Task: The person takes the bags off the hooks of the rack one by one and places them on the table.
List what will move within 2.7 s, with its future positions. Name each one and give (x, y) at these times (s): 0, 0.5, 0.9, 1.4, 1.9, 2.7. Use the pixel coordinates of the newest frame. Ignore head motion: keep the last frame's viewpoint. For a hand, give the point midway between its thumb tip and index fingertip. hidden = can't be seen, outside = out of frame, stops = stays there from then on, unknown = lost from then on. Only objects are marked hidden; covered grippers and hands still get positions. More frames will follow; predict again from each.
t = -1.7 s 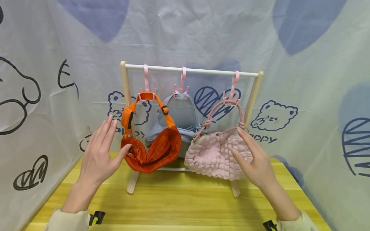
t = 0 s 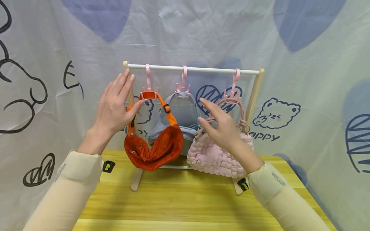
left hand: (140, 90) (144, 82) (149, 77) (150, 73) stops
right hand: (198, 110) (184, 110) (174, 107) (166, 103) (162, 102) (161, 97)

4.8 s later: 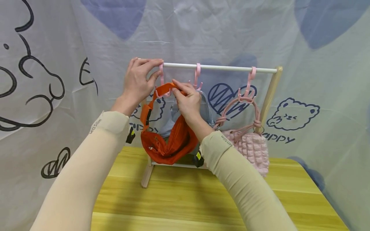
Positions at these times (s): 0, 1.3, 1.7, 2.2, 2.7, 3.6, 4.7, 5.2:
orange waist bag: (169, 146) (169, 146) (168, 147) (168, 147) (168, 147) (168, 148) (172, 152) (177, 155)
right hand: (173, 85) (168, 84) (166, 84) (164, 85) (164, 85) (168, 86) (175, 90) (182, 92)

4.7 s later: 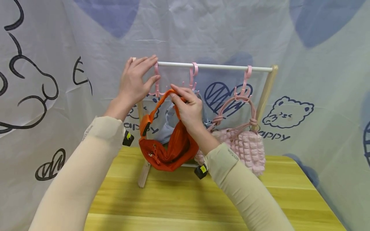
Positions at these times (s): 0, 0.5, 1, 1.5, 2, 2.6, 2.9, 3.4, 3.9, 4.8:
orange waist bag: (169, 152) (174, 155) (176, 157) (178, 158) (179, 160) (178, 161) (178, 163) (180, 168) (181, 170) (176, 169)
left hand: (159, 70) (156, 74) (146, 87) (147, 107) (154, 128) (155, 139) (154, 140) (156, 145) (157, 147) (145, 143)
right hand: (171, 90) (179, 92) (185, 95) (190, 97) (191, 99) (190, 101) (191, 102) (196, 105) (198, 114) (196, 134)

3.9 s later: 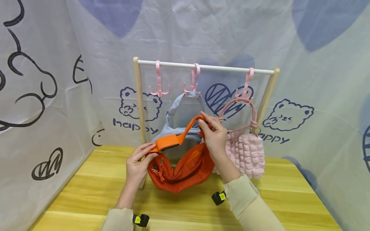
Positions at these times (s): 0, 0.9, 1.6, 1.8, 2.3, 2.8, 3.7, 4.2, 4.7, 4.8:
orange waist bag: (180, 172) (175, 171) (171, 169) (168, 168) (167, 169) (165, 170) (159, 182) (147, 190) (134, 193) (132, 193)
left hand: (156, 148) (144, 143) (140, 141) (138, 141) (135, 140) (133, 140) (126, 150) (116, 155) (106, 158) (103, 158)
right hand: (199, 116) (196, 136) (191, 151) (188, 154) (188, 164) (194, 165) (194, 167) (182, 172) (171, 175) (168, 174)

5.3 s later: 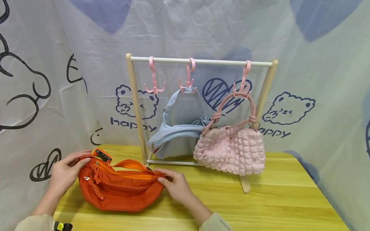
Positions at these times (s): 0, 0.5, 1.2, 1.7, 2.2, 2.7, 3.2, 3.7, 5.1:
orange waist bag: (120, 188) (113, 182) (105, 180) (104, 182) (105, 185) (105, 186) (107, 186) (89, 181) (89, 181)
left hand: (95, 153) (91, 148) (84, 151) (87, 156) (88, 159) (89, 159) (93, 154) (102, 148) (140, 128)
right hand: (157, 171) (148, 167) (139, 168) (139, 172) (139, 172) (139, 172) (142, 169) (152, 165) (196, 140)

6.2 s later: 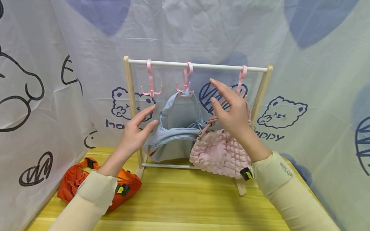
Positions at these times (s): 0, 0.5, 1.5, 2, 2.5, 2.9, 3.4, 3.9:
left hand: (156, 114) (164, 109) (169, 105) (172, 102) (173, 99) (175, 97) (175, 95) (175, 93)
right hand: (209, 91) (202, 73) (188, 70) stops

